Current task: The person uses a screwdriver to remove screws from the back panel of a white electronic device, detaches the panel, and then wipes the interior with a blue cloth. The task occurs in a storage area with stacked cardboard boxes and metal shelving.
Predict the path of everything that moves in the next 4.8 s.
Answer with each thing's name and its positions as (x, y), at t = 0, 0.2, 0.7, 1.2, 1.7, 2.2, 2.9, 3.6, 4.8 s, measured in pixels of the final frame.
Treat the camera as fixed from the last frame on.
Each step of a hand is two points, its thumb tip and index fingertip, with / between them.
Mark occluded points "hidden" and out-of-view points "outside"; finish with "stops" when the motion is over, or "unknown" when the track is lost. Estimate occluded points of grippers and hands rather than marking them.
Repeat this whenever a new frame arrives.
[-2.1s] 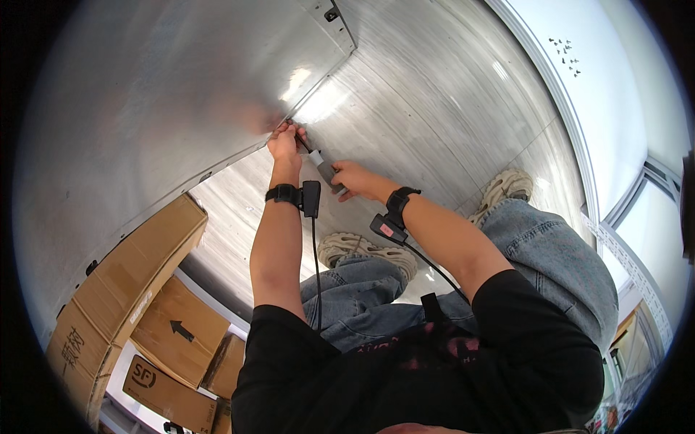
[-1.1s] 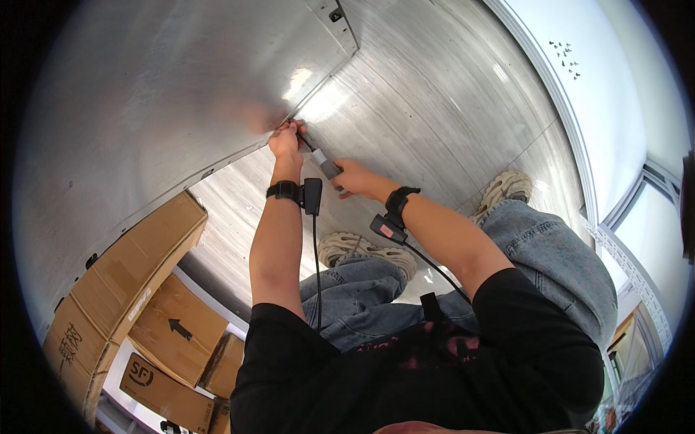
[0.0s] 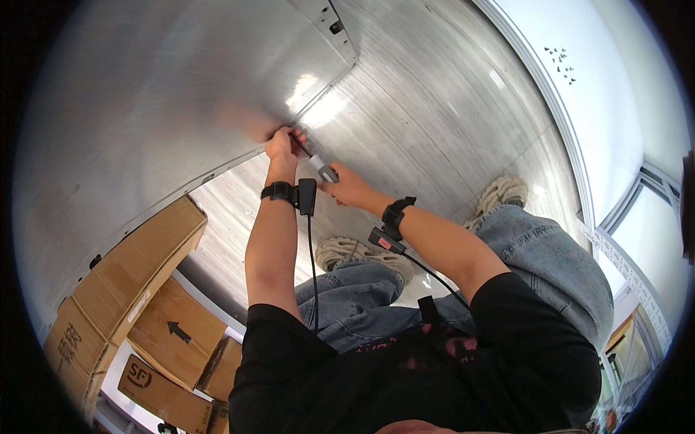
gray-handled screwdriver: (318, 164) (323, 163) (373, 115) hidden hidden hidden hidden hidden hidden
vented metal back panel: (179, 98) (179, 98) (179, 98) (179, 98) (173, 53) (183, 56) (228, 39) outside outside
left hand: (289, 127)/(292, 127) (288, 129)/(293, 128) (288, 128)/(293, 128) (273, 115)/(281, 115) (253, 106)/(259, 110) (261, 106)/(267, 108) (295, 109)/(305, 110) (422, 113)/(423, 115) outside
right hand: (319, 185)/(326, 174) (325, 180)/(332, 174) (359, 140)/(363, 132) unknown

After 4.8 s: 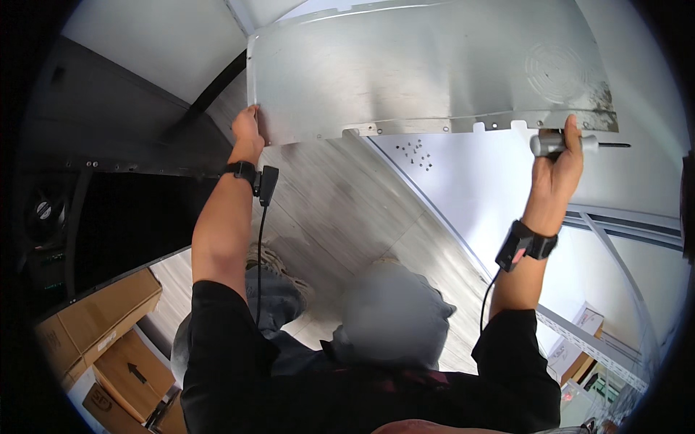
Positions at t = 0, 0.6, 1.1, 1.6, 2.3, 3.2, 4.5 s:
gray-handled screwdriver: (582, 143) (581, 167) (580, 168) (565, 157) (502, 126) (486, 162) (476, 169)
vented metal back panel: (418, 71) (449, 90) (448, 80) (447, 76) (418, 57) (398, 59) (398, 59)
left hand: (250, 107)/(257, 103) (301, 60)/(301, 63) (303, 94)/(304, 97) (344, 60)/(348, 61) (338, 55)/(341, 57) (426, 138)/(431, 133) (405, 133)/(404, 126)
right hand: (572, 121)/(574, 124) (563, 138)/(574, 135) (559, 142)/(571, 140) (547, 130)/(560, 126) (482, 103)/(496, 104) (472, 152)/(476, 155) (468, 169)/(478, 176)

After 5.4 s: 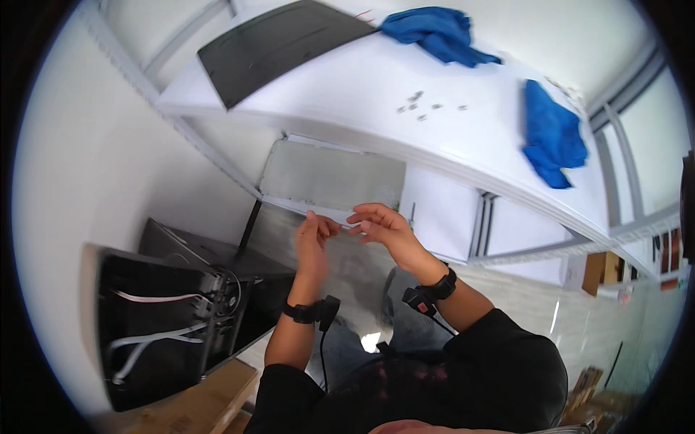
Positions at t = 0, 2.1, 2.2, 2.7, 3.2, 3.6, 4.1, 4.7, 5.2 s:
blue cloth: (552, 132) (86, 342) (84, 344) (81, 363) (80, 333) (81, 280) (85, 380) (87, 271) (84, 384)
left hand: (312, 214)/(325, 226) (131, 400)/(111, 383) (119, 393)/(99, 383) (139, 382)/(126, 369) (135, 384)/(123, 374) (134, 381)/(123, 371) (132, 379)/(123, 368) (132, 377)/(123, 366) (129, 374)/(107, 358)
right hand: (366, 222)/(356, 208) (144, 363)/(96, 309) (123, 333)/(70, 297) (122, 376)/(95, 366) (125, 339)/(92, 325) (122, 279)/(91, 259) (123, 391)/(95, 381) (122, 267)/(96, 240) (118, 399)/(102, 392)

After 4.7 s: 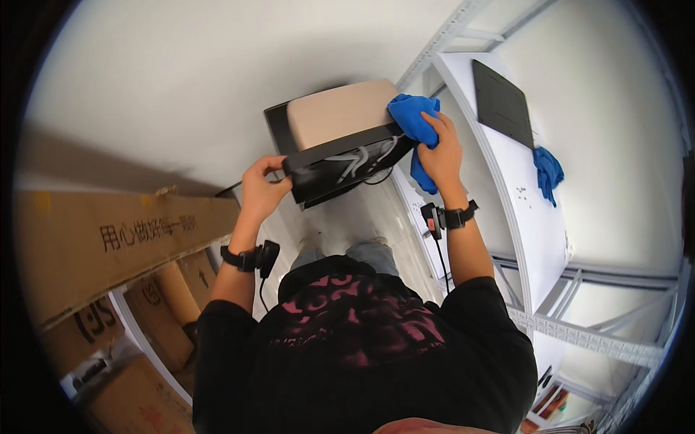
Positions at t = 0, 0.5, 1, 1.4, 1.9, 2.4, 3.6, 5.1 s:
blue cloth: (416, 125) (297, 156) (384, 124) (424, 123) (419, 149) (388, 184) (329, 172) (333, 164)
left hand: (290, 176)/(287, 162) (289, 172)/(268, 142) (286, 180)/(287, 151) (274, 178)/(275, 155) (275, 179)/(272, 157) (308, 159)/(324, 123) stops
right hand: (425, 143)/(424, 116) (304, 190)/(284, 172) (404, 145)/(393, 123) (435, 139)/(435, 113) (421, 143)/(429, 126) (403, 196)/(398, 171) (327, 182)/(331, 156) (331, 181)/(318, 159)

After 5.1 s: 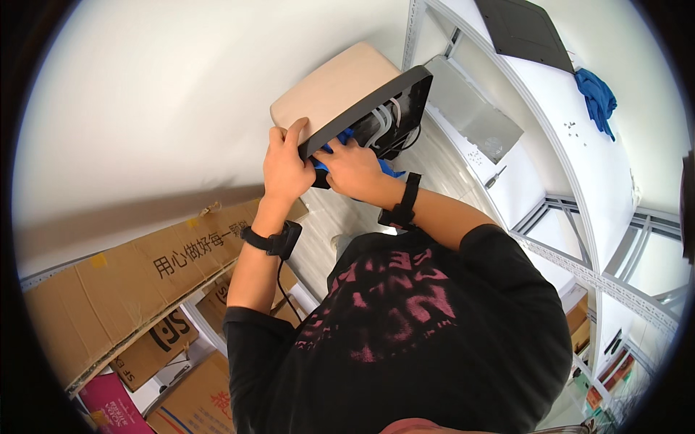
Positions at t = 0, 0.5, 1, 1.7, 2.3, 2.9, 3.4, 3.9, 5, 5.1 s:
blue cloth: (335, 152) (342, 147) (355, 147) (332, 167) (333, 168) (386, 117) (366, 142) (404, 116) (364, 130) (365, 128)
left hand: (301, 159)/(305, 121) (300, 160)/(306, 121) (302, 160)/(305, 120) (302, 158)/(305, 119) (302, 159)/(304, 121) (335, 135)/(344, 94) (328, 123)/(346, 91) (329, 122)/(344, 93) stops
right hand: (336, 169)/(317, 151) (351, 159)/(333, 138) (365, 145)/(344, 125) (333, 169)/(315, 145) (336, 171)/(315, 148) (403, 133)/(383, 107) (373, 149)/(355, 118) (411, 135)/(404, 102) (371, 133)/(359, 103) (374, 131)/(362, 101)

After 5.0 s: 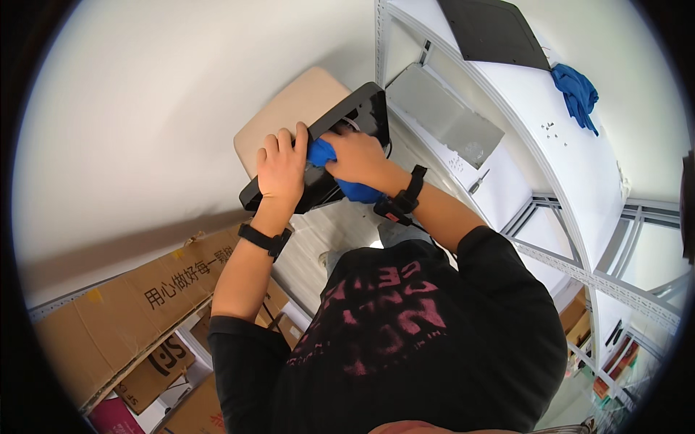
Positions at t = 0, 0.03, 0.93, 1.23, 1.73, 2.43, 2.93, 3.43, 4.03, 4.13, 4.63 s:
blue cloth: (328, 158) (329, 156) (364, 140) (359, 135) (355, 135) (348, 176) (294, 211) (296, 214) (292, 226) (293, 227) (311, 212)
left hand: (291, 154)/(300, 125) (292, 154)/(300, 126) (290, 152)/(299, 125) (292, 150)/(301, 124) (292, 148)/(301, 125) (283, 172)/(288, 138) (268, 221)/(246, 198) (259, 212)/(254, 200) (260, 210)/(255, 200) stops
right hand: (335, 161)/(321, 131) (338, 158)/(325, 129) (377, 160)/(366, 126) (368, 147)/(361, 115) (368, 147)/(357, 118) (370, 188)/(351, 164) (320, 221)/(294, 204) (309, 221)/(288, 199) (294, 228)/(272, 202) (295, 229)/(273, 203) (319, 221)/(302, 196)

